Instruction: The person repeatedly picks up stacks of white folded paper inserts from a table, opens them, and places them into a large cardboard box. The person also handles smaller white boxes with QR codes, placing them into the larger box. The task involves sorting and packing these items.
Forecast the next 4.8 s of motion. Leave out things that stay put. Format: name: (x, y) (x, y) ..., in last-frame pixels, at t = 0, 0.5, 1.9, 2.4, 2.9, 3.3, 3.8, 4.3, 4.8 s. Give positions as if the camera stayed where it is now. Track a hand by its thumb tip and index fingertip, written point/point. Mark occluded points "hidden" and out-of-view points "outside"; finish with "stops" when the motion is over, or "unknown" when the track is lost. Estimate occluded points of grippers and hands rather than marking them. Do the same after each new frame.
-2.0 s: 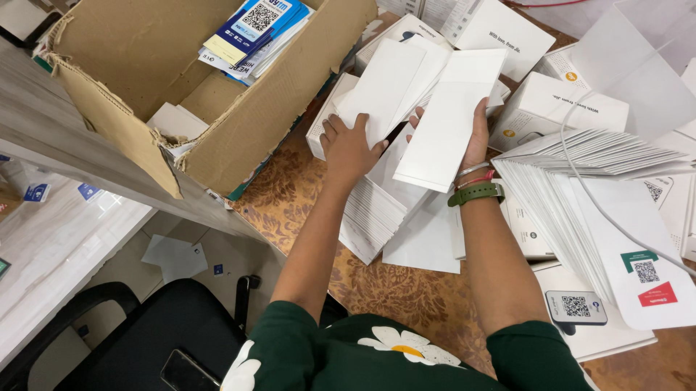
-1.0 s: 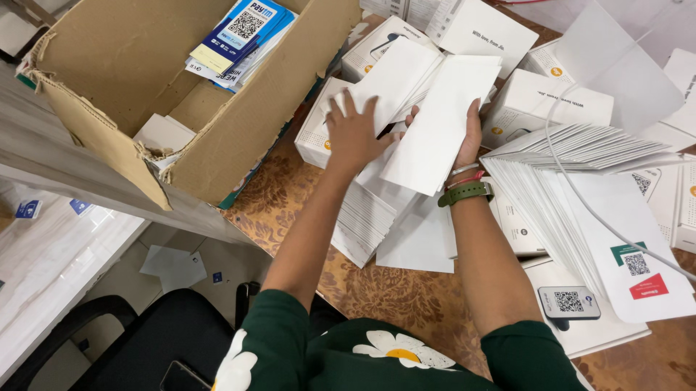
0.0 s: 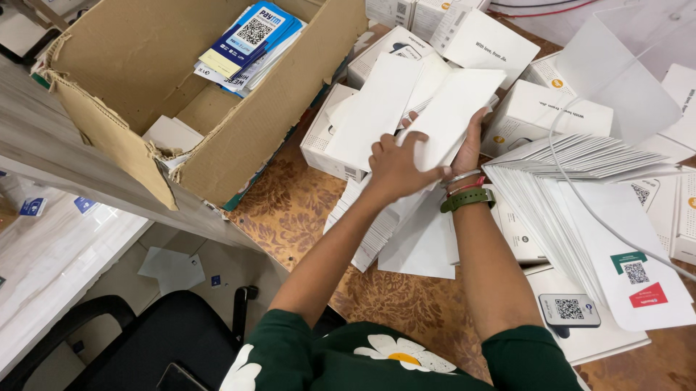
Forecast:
loose long white inserts: (375, 106) (380, 103) (383, 99) (396, 98) (395, 101) (383, 101) stops
left hand: (450, 173)/(423, 138) (379, 155)/(349, 126) (398, 152)/(371, 118) (408, 150)/(380, 129) (390, 137)/(367, 102) (367, 149)/(332, 129) (356, 150)/(327, 132) (358, 156)/(321, 123) (354, 132)/(338, 125)
right hand: (488, 113)/(440, 103) (482, 112)/(436, 107) (472, 113)/(433, 110) (476, 108)/(433, 102) (468, 113)/(427, 111) stops

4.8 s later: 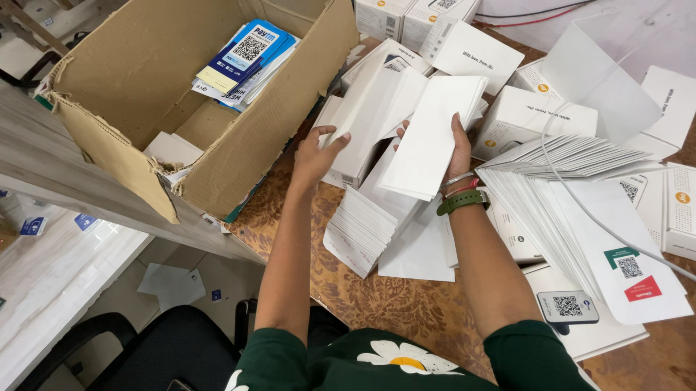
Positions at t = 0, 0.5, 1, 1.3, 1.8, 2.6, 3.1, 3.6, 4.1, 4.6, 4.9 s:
stack of long white inserts: (435, 136) (435, 136) (432, 136) (445, 129) (439, 135) (442, 139) (445, 135) (448, 138) (451, 134) (450, 140) (449, 139)
loose long white inserts: (372, 109) (369, 122) (364, 120) (363, 123) (363, 123) (373, 107) (365, 119) (376, 112) (375, 118) (385, 111) (369, 115)
left hand: (349, 139)/(334, 132) (359, 166)/(318, 135) (334, 132)/(320, 124) (421, 162)/(414, 151) (424, 169)/(402, 135) (362, 142)/(346, 131) (430, 172)/(407, 143) (371, 170)/(347, 134) (437, 182)/(416, 151) (365, 154)/(345, 122) (362, 162)/(327, 124)
right hand: (459, 115)/(422, 113) (460, 114)/(420, 113) (456, 112)/(416, 113) (464, 113)/(432, 107) (459, 139)/(446, 125) (454, 129)/(424, 118) (467, 117)/(435, 109) (495, 116)/(436, 107) (478, 118)/(434, 112) (504, 122)/(444, 103) (496, 119)/(441, 102)

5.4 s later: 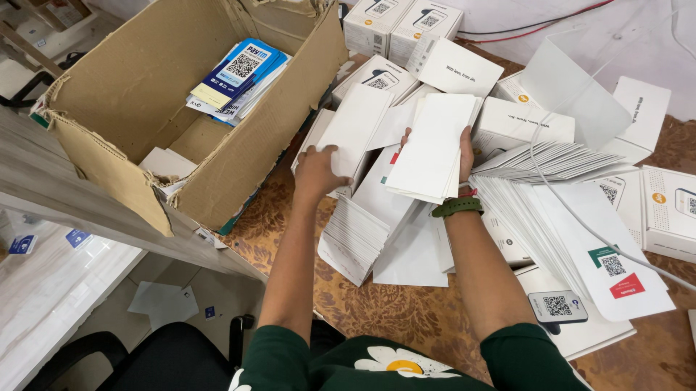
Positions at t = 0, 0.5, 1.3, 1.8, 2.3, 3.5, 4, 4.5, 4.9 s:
stack of long white inserts: (434, 147) (432, 147) (433, 143) (433, 142) (432, 145) (435, 142) (438, 147) (437, 141) (417, 100)
loose long white inserts: (355, 128) (357, 131) (346, 136) (360, 121) (380, 115) (407, 172) (408, 175) (415, 166) hidden
left hand: (346, 186)/(331, 147) (361, 182)/(328, 148) (411, 174)/(386, 149) (373, 175)/(339, 129) (377, 158)/(361, 118) (441, 163)/(405, 139) (424, 184)/(417, 140) (435, 190)/(416, 146) (406, 202)/(383, 139)
right hand: (471, 126)/(425, 115) (466, 126)/(428, 114) (469, 120)/(431, 110) (464, 123)/(421, 117) (460, 124)/(414, 124) (464, 124)/(434, 120) (462, 120)/(430, 113) (438, 131)/(415, 120) (393, 130)/(391, 113)

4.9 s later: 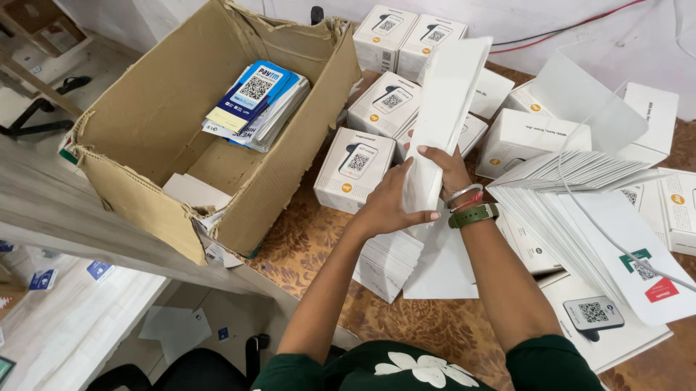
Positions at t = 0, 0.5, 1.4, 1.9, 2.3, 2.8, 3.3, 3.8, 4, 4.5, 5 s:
stack of long white inserts: (444, 119) (379, 67) (326, 86) (315, 87) (189, 103) (84, 99) (211, 182) (248, 207) (235, 203) (202, 189) (206, 196)
left hand: (439, 220)/(408, 158) (379, 184)/(358, 103) (373, 183)/(350, 109) (384, 143)/(343, 51) (282, 93)/(237, 30) (154, 137)/(165, 151) (165, 144)/(171, 155) (167, 139)/(170, 156) (165, 143)/(167, 156) (141, 181)/(140, 156) (142, 181)/(140, 168)
right hand: (421, 149)/(415, 132) (360, 129)/(369, 92) (333, 98)/(344, 40) (345, 131)/(364, 43) (291, 175)/(302, 78) (176, 141)/(175, 86) (223, 194)/(227, 177) (250, 225)/(241, 202) (235, 226)/(232, 188) (216, 174)/(222, 166) (203, 186)/(209, 181)

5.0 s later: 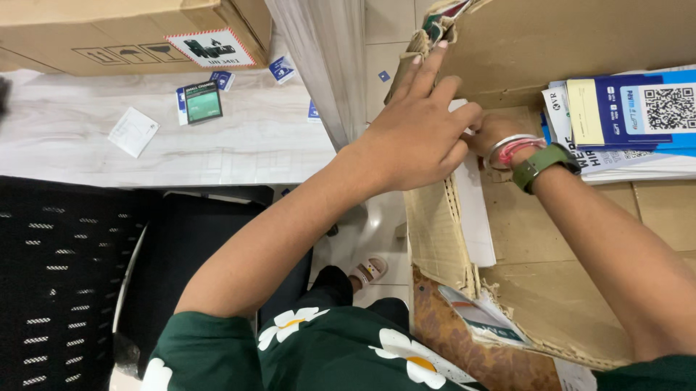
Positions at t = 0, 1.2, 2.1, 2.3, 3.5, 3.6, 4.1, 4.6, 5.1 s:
stack of folded white QR standees: outside outside outside outside outside outside outside (561, 384) (561, 384)
small white QR speaker box: (648, 385) (648, 385) (648, 385) (648, 385) (648, 385) (648, 385) (648, 385) outside outside
left hand: (454, 143)/(466, 118) (462, 153)/(468, 139) outside outside outside outside outside/(601, 323) (621, 369)/(681, 299) (662, 354)/outside
right hand: (458, 138)/(466, 134) (500, 156)/(501, 156) outside outside outside outside outside outside outside

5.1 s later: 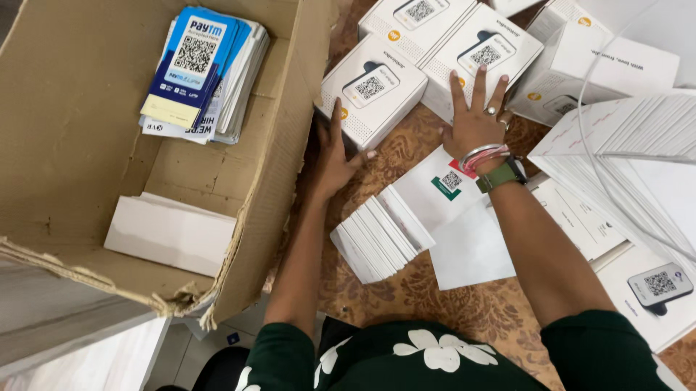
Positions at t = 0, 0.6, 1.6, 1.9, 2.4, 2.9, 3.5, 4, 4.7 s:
stack of folded white QR standees: (400, 219) (396, 210) (380, 185) (365, 188) (362, 176) (360, 224) (366, 232) (374, 253) (374, 253)
small bunch of folded white QR standees: hidden hidden hidden (425, 197) (403, 237) (412, 244) (367, 267) (389, 262) (405, 244)
second bunch of folded white QR standees: hidden hidden hidden hidden hidden hidden (380, 185) (421, 170) (452, 212)
small white QR speaker box: (370, 90) (384, 117) stops
small white QR speaker box: (481, 63) (503, 95) stops
small white QR speaker box: (415, 17) (442, 54) stops
left hand: (374, 153)/(334, 102) (386, 260)/(379, 210) (362, 222)/(351, 184) (361, 225)/(335, 203) (350, 217)/(335, 188) (417, 305)/(380, 217) (362, 299)/(334, 220) (387, 297)/(358, 218) (436, 278)/(396, 200)
right hand: (443, 131)/(455, 76) (415, 189)/(416, 171) (370, 231)/(370, 169) (393, 258)/(381, 195) (370, 287)/(365, 228) (386, 278)/(369, 231) (354, 231)/(388, 145) (416, 205)/(444, 116) (465, 262)/(445, 152)

